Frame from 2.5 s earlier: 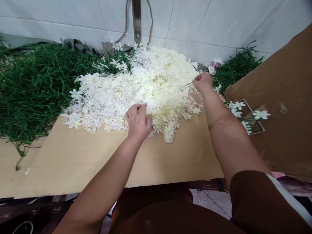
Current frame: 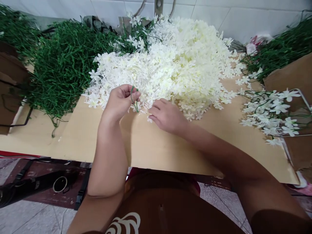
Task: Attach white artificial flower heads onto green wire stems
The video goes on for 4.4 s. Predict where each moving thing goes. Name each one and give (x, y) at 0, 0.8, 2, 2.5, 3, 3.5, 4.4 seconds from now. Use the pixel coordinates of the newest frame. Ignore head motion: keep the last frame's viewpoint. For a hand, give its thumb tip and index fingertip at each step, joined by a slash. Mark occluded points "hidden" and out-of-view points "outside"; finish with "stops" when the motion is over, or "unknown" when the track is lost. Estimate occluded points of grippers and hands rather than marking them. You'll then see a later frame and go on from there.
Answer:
forked green wire stem: (135, 99) (153, 114) stops
white artificial flower head: hidden (156, 95) (159, 98) (159, 95) (171, 88) (159, 97) (155, 95)
left hand: (142, 93)/(136, 95) (151, 99)/(149, 101) (165, 96)/(156, 98) (160, 93)/(154, 98) (147, 104)/(147, 103) (147, 95)/(146, 94) (161, 98)/(155, 98)
right hand: (150, 116)/(150, 116) (154, 96)/(157, 91) (157, 94)/(161, 87) (160, 94)/(158, 99) (164, 89)/(167, 90) (152, 100)/(158, 98) (153, 95)/(158, 98)

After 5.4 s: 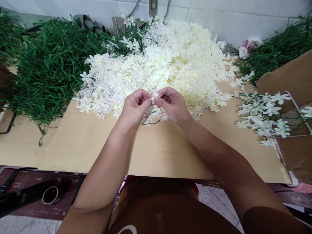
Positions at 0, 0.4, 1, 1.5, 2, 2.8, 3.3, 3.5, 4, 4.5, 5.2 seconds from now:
forked green wire stem: (150, 120) (150, 120) (150, 120) (150, 120) (150, 120) (150, 120) (150, 120) (150, 120) (150, 120) (153, 122) (136, 102)
white artificial flower head: (154, 98) (155, 101) (154, 97) (154, 96) (154, 97) (156, 95) (161, 94) (159, 95) (154, 99) (162, 108) (146, 129)
left hand: (153, 100)/(150, 100) (154, 100)/(150, 100) (152, 97)/(148, 97) (154, 99)/(149, 98) (155, 100)/(149, 100) (153, 99)/(153, 103) (154, 96)/(153, 94) (155, 97)/(154, 97) (156, 99)/(150, 101) (155, 116)/(151, 115) (137, 85)/(136, 97)
right hand: (153, 99)/(159, 99) (156, 97)/(161, 99) (150, 107)/(155, 103) (153, 100)/(160, 103) (151, 102)/(158, 101) (153, 98)/(161, 101) (160, 97)/(164, 96) (159, 99)/(162, 95) (152, 103)/(158, 101) (161, 112)/(164, 109) (145, 132)/(150, 123)

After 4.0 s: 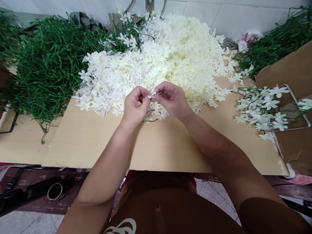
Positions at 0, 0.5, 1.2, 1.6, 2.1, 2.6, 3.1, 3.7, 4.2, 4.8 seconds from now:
forked green wire stem: (150, 119) (151, 118) (132, 98) (151, 110) (152, 110) (153, 111) (150, 117) (151, 121) (154, 114) (156, 115)
white artificial flower head: (152, 96) (159, 104) (146, 125) (163, 99) (158, 101) (157, 103) (157, 106) (157, 108) (159, 106) (156, 105)
left hand: (154, 95)/(148, 98) (153, 113)/(149, 112) (134, 82)/(134, 94) (153, 101)/(148, 112) (158, 106)/(150, 111) (156, 108)/(150, 113) (158, 108)/(148, 114) (164, 108)/(152, 116) (161, 101)/(153, 110) (160, 104)/(152, 111)
right hand: (149, 99)/(156, 97) (158, 107)/(162, 105) (143, 127)/(148, 119) (162, 100)/(164, 99) (158, 102)/(161, 103) (154, 106)/(159, 104) (156, 108)/(160, 107) (153, 111)/(161, 108) (159, 105)/(161, 104) (154, 106)/(160, 106)

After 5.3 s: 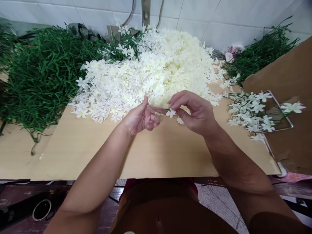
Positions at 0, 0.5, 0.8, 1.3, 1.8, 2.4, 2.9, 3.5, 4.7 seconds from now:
forked green wire stem: (155, 110) (160, 137) (156, 140) (158, 137) (157, 135) stops
white artificial flower head: (171, 113) (170, 143) (169, 145) (172, 141) (171, 137) stops
white artificial flower head: hidden hidden hidden hidden (146, 91) (143, 93) (152, 87) (162, 114) (163, 110)
left hand: (152, 91)/(167, 116) (164, 132)/(165, 134) (162, 136)/(163, 137) (164, 131)/(161, 135) (148, 97)/(143, 89) (143, 97)/(144, 101) (140, 92)/(140, 89) (145, 115)/(147, 115) (163, 111)/(160, 108)
right hand: (173, 108)/(174, 112) (174, 126)/(170, 132) (139, 95)/(134, 96) (146, 83)/(144, 84) (148, 92)/(148, 88) (142, 93)/(142, 94) (151, 83)/(152, 87) (158, 109)/(163, 109) (164, 113)/(166, 114)

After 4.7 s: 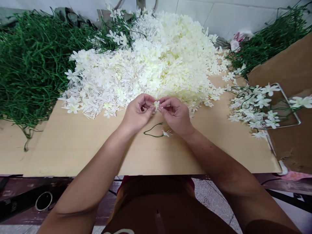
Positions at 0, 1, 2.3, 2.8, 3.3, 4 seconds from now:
forked green wire stem: (152, 131) (156, 131) (151, 121) (151, 122) (150, 123) (153, 120)
white artificial flower head: (167, 134) (166, 134) (162, 126) (161, 126) (159, 126) (163, 123)
white artificial flower head: (157, 106) (170, 104) (163, 108) (160, 110) (159, 113) (161, 109)
left hand: (157, 107)/(154, 103) (159, 126)/(157, 124) (160, 112)/(155, 113) (162, 110)/(153, 114) (162, 112)/(153, 114) (163, 108)/(157, 116)
right hand: (158, 109)/(161, 110) (171, 104)/(175, 102) (164, 110)/(167, 108) (158, 113)/(164, 111) (156, 113)/(163, 114) (160, 109)/(164, 109)

